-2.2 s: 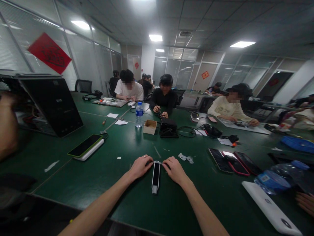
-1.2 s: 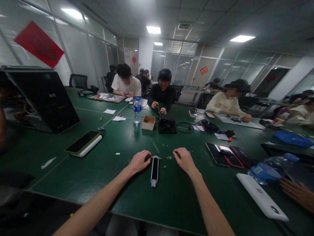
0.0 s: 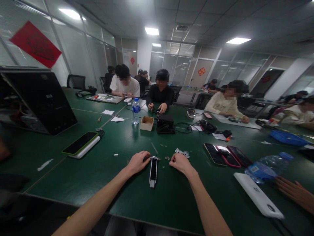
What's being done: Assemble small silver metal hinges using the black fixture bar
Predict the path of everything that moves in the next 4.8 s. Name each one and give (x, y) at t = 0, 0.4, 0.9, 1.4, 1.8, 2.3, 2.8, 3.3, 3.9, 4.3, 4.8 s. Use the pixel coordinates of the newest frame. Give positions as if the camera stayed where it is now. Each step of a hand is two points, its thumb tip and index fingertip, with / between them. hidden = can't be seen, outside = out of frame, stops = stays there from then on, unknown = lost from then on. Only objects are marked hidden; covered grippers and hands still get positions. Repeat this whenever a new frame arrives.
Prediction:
right hand: (171, 162)/(172, 163) (172, 163)/(172, 163) (156, 162)/(154, 162) (156, 160)/(157, 159) (163, 159)/(162, 158) (161, 160)/(159, 160) stops

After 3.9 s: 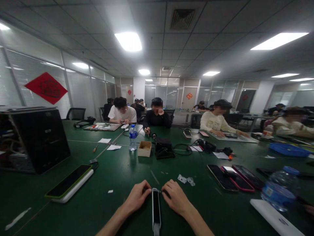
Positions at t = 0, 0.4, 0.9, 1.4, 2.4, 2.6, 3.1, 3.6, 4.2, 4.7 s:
left hand: (151, 189)/(151, 191) (152, 188)/(152, 190) (153, 187)/(153, 188) (150, 189)/(150, 188) (149, 191)/(150, 190) (149, 191)/(151, 190) (148, 191)/(150, 191) (148, 191)/(150, 190) (148, 189)/(150, 186) (155, 197)/(158, 196)
right hand: (165, 192)/(161, 192) (164, 191)/(162, 192) (163, 191)/(162, 191) (169, 186)/(168, 186) (187, 194)/(184, 191) (189, 200)/(185, 199) (187, 203)/(182, 201) (185, 203)/(182, 201) (166, 189)/(165, 191) (158, 192)/(156, 192)

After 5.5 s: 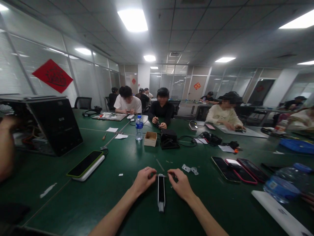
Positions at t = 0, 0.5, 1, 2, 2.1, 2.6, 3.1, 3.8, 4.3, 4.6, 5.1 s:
right hand: (170, 175)/(167, 173) (169, 177)/(167, 177) (170, 176)/(168, 176) (170, 175)/(168, 174) (171, 175)/(169, 174) (169, 177)/(166, 176) (166, 177)/(164, 176) (193, 193)/(191, 191) (191, 191)/(190, 193) (176, 179)/(175, 181) (169, 175)/(168, 178)

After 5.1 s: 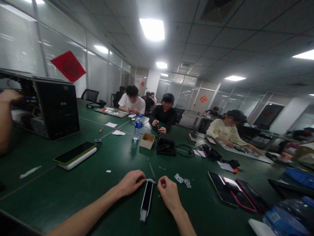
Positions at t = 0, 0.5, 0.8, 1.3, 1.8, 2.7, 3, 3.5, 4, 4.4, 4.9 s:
right hand: (159, 182)/(157, 184) (159, 182)/(157, 183) (158, 184)/(157, 186) (157, 184)/(156, 182) (159, 184)/(158, 182) (170, 184)/(168, 180) (166, 185)/(164, 182) (179, 179)/(183, 176) (166, 184)/(165, 180) (167, 182)/(167, 180) (177, 175)/(180, 174)

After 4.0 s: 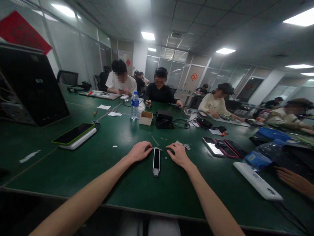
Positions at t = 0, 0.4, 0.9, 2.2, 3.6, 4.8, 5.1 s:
silver metal hinge plate: (179, 143) (179, 143) (178, 143) (147, 149) stops
right hand: (169, 150)/(167, 147) (170, 148)/(169, 146) (177, 142)/(179, 141) (164, 150)/(162, 152) (184, 139)/(184, 138) (198, 138)/(205, 137) (196, 139)/(200, 136)

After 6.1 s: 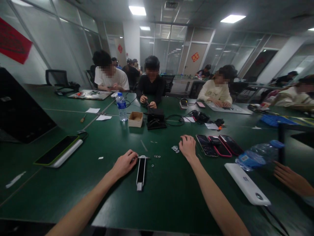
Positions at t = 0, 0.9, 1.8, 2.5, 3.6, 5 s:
silver metal hinge plate: (175, 149) (175, 150) (156, 158) (149, 159) (148, 159) (150, 161)
right hand: (182, 142)/(181, 138) (174, 148)/(175, 149) (154, 159)/(151, 157) (149, 158)/(147, 159) (158, 157)/(156, 152) (152, 160)/(148, 160)

